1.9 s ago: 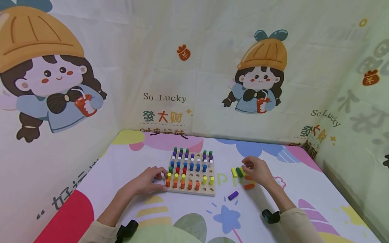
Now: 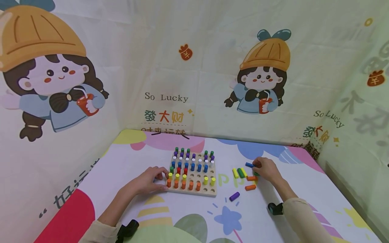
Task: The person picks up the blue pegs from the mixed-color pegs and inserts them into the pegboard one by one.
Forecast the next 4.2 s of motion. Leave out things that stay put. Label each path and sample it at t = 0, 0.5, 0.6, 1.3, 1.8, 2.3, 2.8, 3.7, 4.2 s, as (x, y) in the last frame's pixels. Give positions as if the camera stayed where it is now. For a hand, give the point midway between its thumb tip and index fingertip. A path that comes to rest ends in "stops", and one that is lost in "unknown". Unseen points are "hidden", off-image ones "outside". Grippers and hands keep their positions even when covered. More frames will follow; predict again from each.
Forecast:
blue wooden peg: (249, 165) (250, 164) (250, 163) (247, 162) (243, 164) (238, 164) (231, 164) (222, 166) (217, 168)
right hand: (255, 169) (255, 169) (255, 168) (251, 168) (247, 167) (242, 167) (235, 166) (225, 169) (220, 171)

